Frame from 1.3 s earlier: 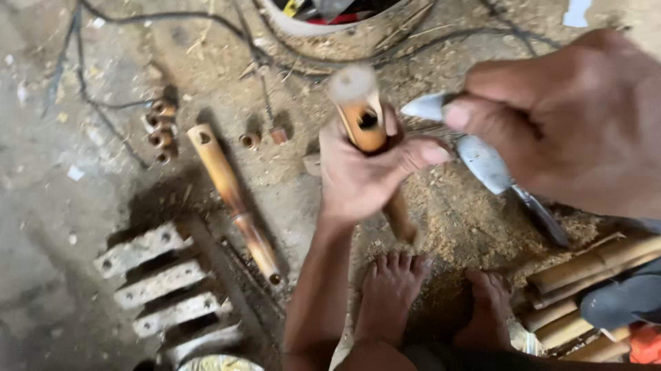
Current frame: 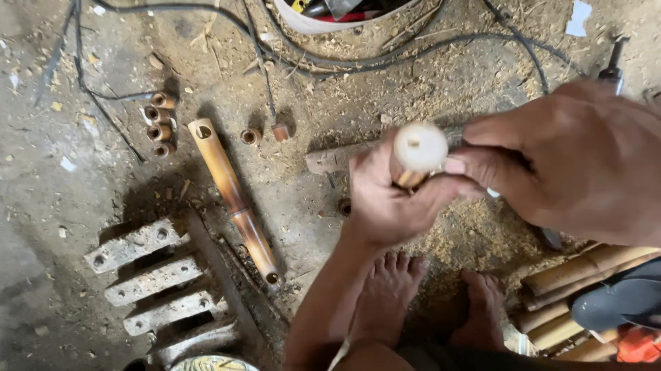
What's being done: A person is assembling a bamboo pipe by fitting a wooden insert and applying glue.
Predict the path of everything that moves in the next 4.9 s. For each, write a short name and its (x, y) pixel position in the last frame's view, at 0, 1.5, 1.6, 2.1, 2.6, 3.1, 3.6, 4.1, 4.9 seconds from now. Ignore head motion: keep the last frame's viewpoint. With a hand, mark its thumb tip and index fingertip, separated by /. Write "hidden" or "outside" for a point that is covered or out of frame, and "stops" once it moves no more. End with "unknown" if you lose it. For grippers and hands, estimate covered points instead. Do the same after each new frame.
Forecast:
long scorched bamboo pipe with side hole: (411, 170) (438, 155) (429, 144) (381, 152) (414, 158) (435, 163) (406, 152) (425, 154) (418, 161)
small carving knife with long dark handle: (470, 153) (511, 148) (486, 139) (437, 136) (519, 160) (525, 175) (461, 138) (472, 150) (464, 143)
left hand: (469, 193)/(438, 159) (417, 134)/(487, 139) (476, 155)/(457, 141) (432, 161)/(424, 144) (474, 188)/(436, 121) (490, 173)/(456, 144) (462, 158)/(439, 130) (467, 152)/(449, 129) (453, 155)/(426, 138)
right hand: (460, 163)/(492, 184) (487, 140)/(515, 188) (487, 131)/(502, 151) (442, 148)/(434, 109) (475, 133)/(486, 176) (485, 155)/(541, 203) (456, 143)/(442, 128) (463, 147)/(490, 143) (450, 157)/(458, 162)

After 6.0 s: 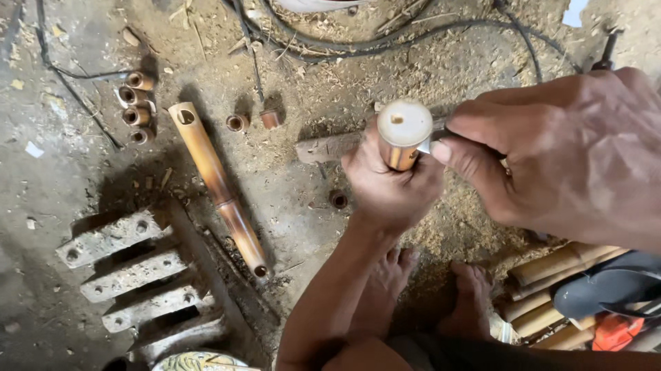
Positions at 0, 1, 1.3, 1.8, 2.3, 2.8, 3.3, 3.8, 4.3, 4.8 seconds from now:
long scorched bamboo pipe with side hole: (401, 153) (362, 198) (365, 198) (293, 214) (306, 216) (330, 210) (340, 202) (333, 208) (326, 210) (332, 213)
small carving knife with long dark handle: (449, 142) (459, 130) (441, 151) (424, 169) (432, 175) stops
short dark wooden insert: (339, 200) (339, 200) (339, 200) (339, 200) (350, 157) (348, 133) (352, 128) (357, 138) (359, 141) (352, 142)
left hand: (423, 149)/(405, 133) (384, 142)/(359, 139) (394, 145)/(363, 147) (269, 142)/(278, 162) (269, 140)/(311, 156) (313, 134)/(342, 151) (312, 140)/(336, 123) (341, 166)/(345, 129) (365, 162)/(343, 151) (349, 157)/(373, 136)
right hand: (447, 143)/(473, 161) (429, 123)/(429, 124) (413, 160)/(416, 156) (379, 154)/(390, 136) (349, 170)/(335, 145) (353, 150)/(357, 126) (353, 143)/(364, 121) (352, 151)/(358, 114) (369, 146)/(368, 133) (356, 155)/(358, 132)

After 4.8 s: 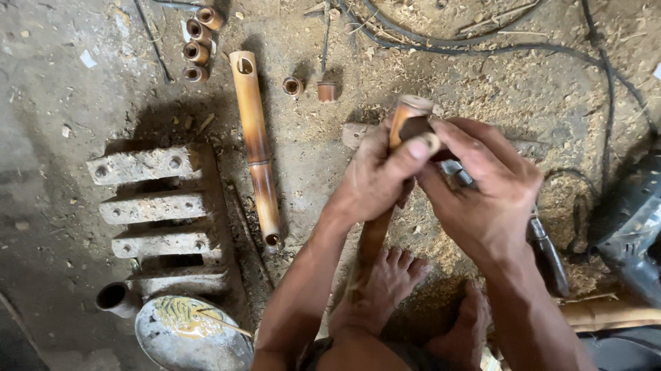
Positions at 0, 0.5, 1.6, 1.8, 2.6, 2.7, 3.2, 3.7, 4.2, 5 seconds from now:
long scorched bamboo pipe with side hole: (384, 201) (376, 207) (373, 201) (374, 201) (373, 184) (371, 181) (359, 185) (371, 208) (384, 193) (387, 188)
small carving knife with long dark handle: (476, 194) (476, 194) (476, 194) (476, 194) (476, 194) (476, 194) (476, 181) (445, 216) (466, 219) (477, 208)
short dark wooden insert: (420, 135) (392, 109) (414, 124) (414, 124) (415, 169) (412, 173) (418, 175) stops
left hand: (428, 147)/(447, 135) (385, 103)/(406, 137) (366, 102)/(415, 151) (368, 103)/(415, 153) (336, 94)/(392, 126) (334, 93)/(393, 127) (359, 113)/(389, 135) (414, 177)/(390, 168) (407, 170)/(390, 172) (408, 170)/(390, 171)
right hand: (424, 149)/(439, 125) (420, 144)/(427, 125) (423, 134)/(423, 106) (424, 134)/(423, 108) (412, 175)/(417, 161) (411, 181)/(419, 164) (453, 189)/(472, 168) (432, 208)/(422, 192) (433, 189)/(420, 176) (436, 183)/(416, 168)

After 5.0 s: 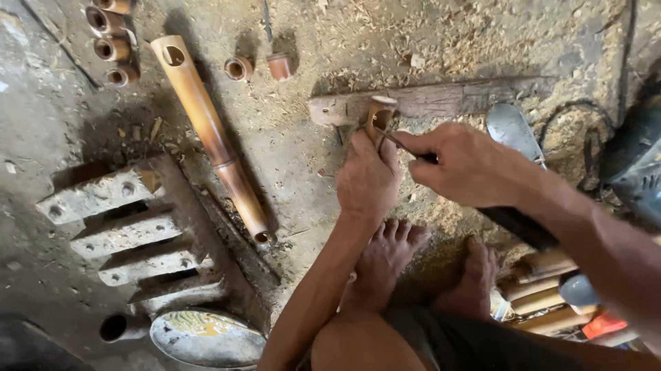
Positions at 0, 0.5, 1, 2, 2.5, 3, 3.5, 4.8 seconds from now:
long scorched bamboo pipe with side hole: (370, 165) (371, 159) (372, 155) (372, 152) (373, 155) (375, 152) (362, 197) (365, 215)
small carving knife with long dark handle: (470, 191) (422, 206) (425, 201) (491, 130) (489, 111) (498, 81) (497, 205) (486, 197)
short dark wooden insert: (404, 139) (404, 139) (404, 139) (404, 139) (404, 139) (404, 139) (404, 139) (427, 102)
weathered wooden plank: (431, 100) (431, 100) (431, 100) (431, 100) (431, 100) (431, 100) (431, 100) (584, 81)
left hand: (390, 142)/(370, 144) (393, 148)/(369, 141) (388, 149)/(365, 137) (399, 141)/(374, 146) (392, 141)/(373, 148) (390, 140)/(365, 142) (416, 149)/(416, 123) (453, 102)/(450, 78)
right hand: (419, 164)/(396, 144) (412, 163)/(399, 152) (383, 172)/(380, 181) (433, 130)/(436, 131) (421, 124)/(438, 131) (430, 121)/(435, 123) (461, 183)/(472, 157) (550, 111)/(544, 120)

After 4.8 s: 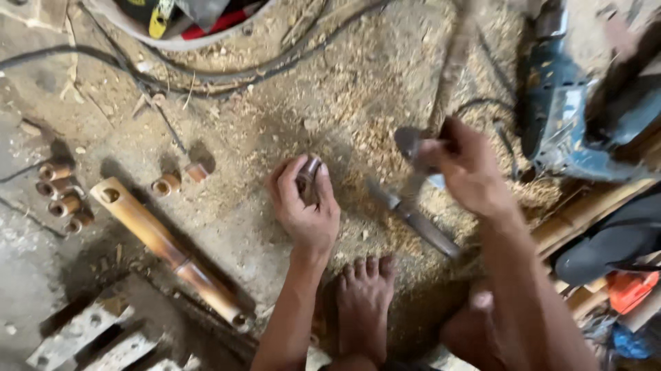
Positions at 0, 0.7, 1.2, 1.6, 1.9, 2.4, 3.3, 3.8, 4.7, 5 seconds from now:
short dark wooden insert: (310, 170) (314, 135) (326, 112) (325, 113) (319, 128) (327, 130) (333, 115) (333, 115) (333, 126) (334, 124)
weathered wooden plank: (442, 103) (381, 75) (394, 63) (399, 60) (336, 50) (371, 98) stops
left hand: (319, 168)/(302, 154) (318, 144)/(304, 124) (337, 121)/(319, 98) (332, 119)/(315, 97) (329, 137)/(304, 114) (330, 134)/(327, 115) (342, 126)/(338, 101) (341, 121)/(339, 115) (343, 130)/(329, 108) (346, 132)/(332, 99)
right hand: (407, 144)/(413, 149) (357, 89)/(361, 99) (359, 78)/(365, 95) (354, 86)/(355, 97) (401, 85)/(409, 111) (369, 92)/(372, 90) (368, 91)/(374, 88) (363, 95)/(373, 89) (376, 81)/(371, 81) (375, 78)/(371, 82)

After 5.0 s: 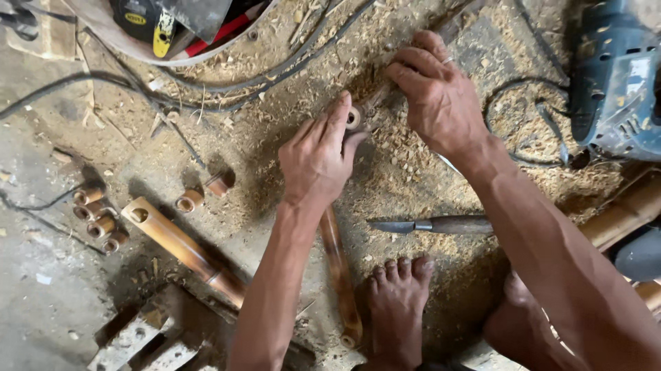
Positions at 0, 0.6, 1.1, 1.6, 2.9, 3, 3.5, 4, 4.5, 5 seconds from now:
short dark wooden insert: (352, 118) (338, 114) (338, 112) (340, 111) (340, 109) (336, 108) (336, 110) (333, 101) stops
weathered wooden plank: (387, 87) (382, 80) (388, 64) stops
broad-bladed cleaver: (468, 177) (482, 171) (489, 167) (489, 167) (370, 105) (370, 105) (368, 107) (360, 95) (370, 91) (384, 89)
left hand: (365, 128)/(346, 95) (344, 117)/(333, 91) (343, 117)/(331, 90) (340, 114)/(334, 91) (334, 113)/(332, 91) (345, 121)/(330, 83) (338, 119)/(327, 94) (331, 101)/(328, 90) (320, 92)/(327, 85) (319, 91)/(325, 83)
right hand: (394, 66)/(391, 69) (371, 75)/(377, 69) (480, 174)/(501, 141) (492, 175)/(497, 175) (382, 127)/(384, 139) (380, 126)/(385, 137) (383, 126)/(386, 134) (372, 119)/(377, 130) (357, 138)/(375, 151) (376, 128)/(398, 134)

